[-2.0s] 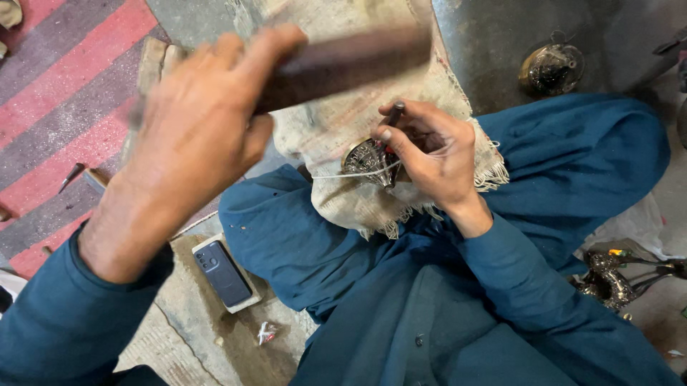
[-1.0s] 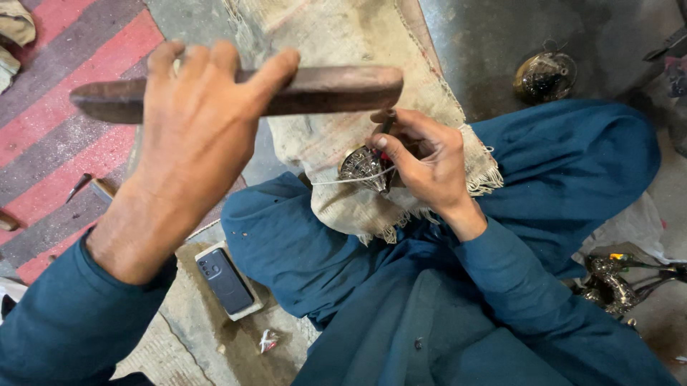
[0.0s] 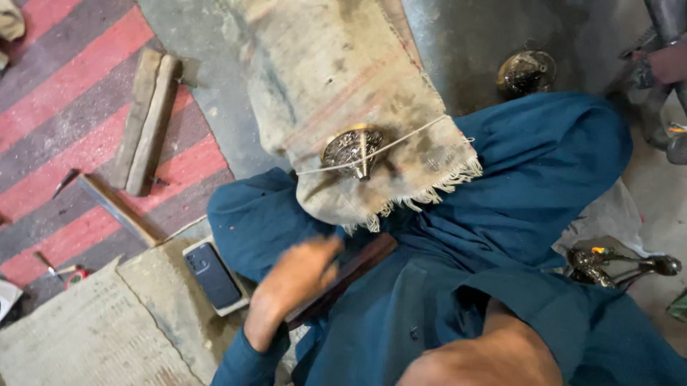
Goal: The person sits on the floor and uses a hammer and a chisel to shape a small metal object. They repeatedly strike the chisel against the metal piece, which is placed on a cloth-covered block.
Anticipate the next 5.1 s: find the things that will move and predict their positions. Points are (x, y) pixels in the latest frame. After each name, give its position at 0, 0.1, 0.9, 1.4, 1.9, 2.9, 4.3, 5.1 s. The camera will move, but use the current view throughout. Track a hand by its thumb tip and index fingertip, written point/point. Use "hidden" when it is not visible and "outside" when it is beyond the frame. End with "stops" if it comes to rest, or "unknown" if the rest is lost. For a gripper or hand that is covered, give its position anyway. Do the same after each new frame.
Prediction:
dark wooden mallet bar: (335, 281) (339, 276) (339, 276) (349, 268) (304, 247) (224, 154) (232, 145) (244, 136)
small metal chisel: (407, 124) (412, 126) (441, 135) (373, 120) (362, 122) (366, 119) (368, 118) (376, 113)
engraved conical metal piece: (353, 151) (353, 151) (366, 143) (359, 155) stops
left hand: (334, 267)/(338, 248) (332, 226)/(326, 208) (387, 160)/(345, 117) (352, 286)/(342, 256) (316, 270)/(299, 226) (277, 178)/(236, 127) (271, 161)/(248, 106) (276, 164)/(248, 100)
right hand: outside outside (443, 141)/(433, 118) (370, 133)/(362, 107) (365, 130)/(354, 105) (368, 124)/(360, 98) (370, 125)/(357, 100) (373, 121)/(365, 94)

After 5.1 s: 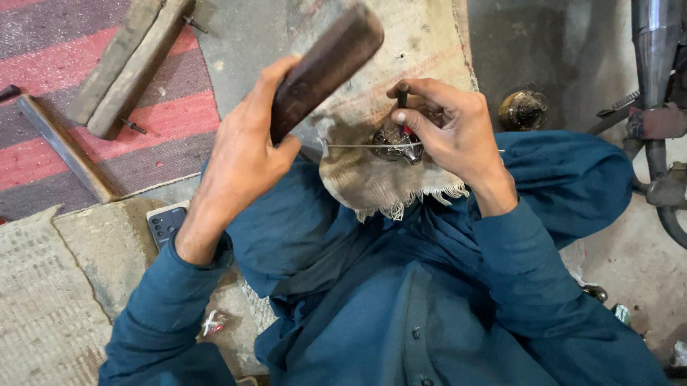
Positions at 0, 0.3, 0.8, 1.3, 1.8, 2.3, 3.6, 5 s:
dark wooden mallet bar: (308, 86) (287, 93) (309, 64) (295, 91) (310, 77) (305, 70) (281, 193) (279, 127)
small metal chisel: (403, 107) (403, 112) (405, 109) (403, 113) (400, 110) (395, 111) (374, 109) (366, 116)
left hand: (291, 134)/(287, 56) (278, 119)/(305, 41) (295, 119)/(290, 31) (284, 103)/(311, 46) (290, 103)/(309, 42) (269, 91)/(304, 36) (310, 216)/(279, 186) (281, 171)/(274, 106)
right hand: (398, 115)/(397, 87) (398, 120)/(399, 93) (399, 117)/(401, 94) (399, 116)/(402, 92) (393, 119)/(394, 98) (391, 119)/(388, 96) (375, 120)/(359, 94) (375, 128)/(358, 102)

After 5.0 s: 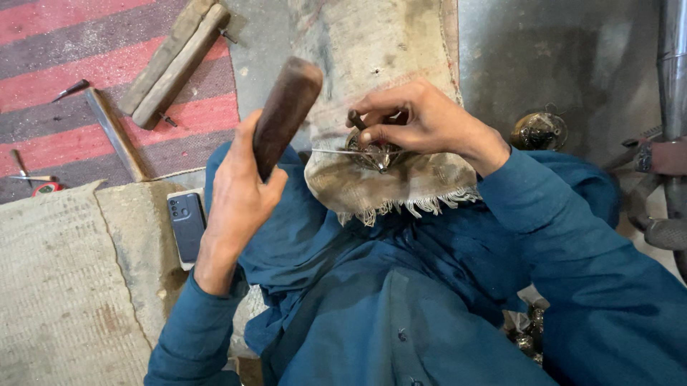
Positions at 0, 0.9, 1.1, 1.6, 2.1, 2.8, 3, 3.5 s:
dark wooden mallet bar: (276, 129) (281, 133) (275, 125) (266, 152) (277, 134) (271, 119) (269, 118) (264, 121)
left hand: (277, 169)/(270, 110) (270, 164)/(269, 106) (280, 165)/(262, 105) (259, 178)/(260, 123) (266, 177)/(258, 114) (251, 154)/(266, 84) (249, 151)/(268, 81) (256, 145)/(265, 72)
right hand: (367, 138)/(353, 112) (365, 139)/(349, 112) (363, 136)/(348, 108) (366, 133)/(352, 105) (374, 139)/(369, 115) (361, 142)/(357, 113) stops

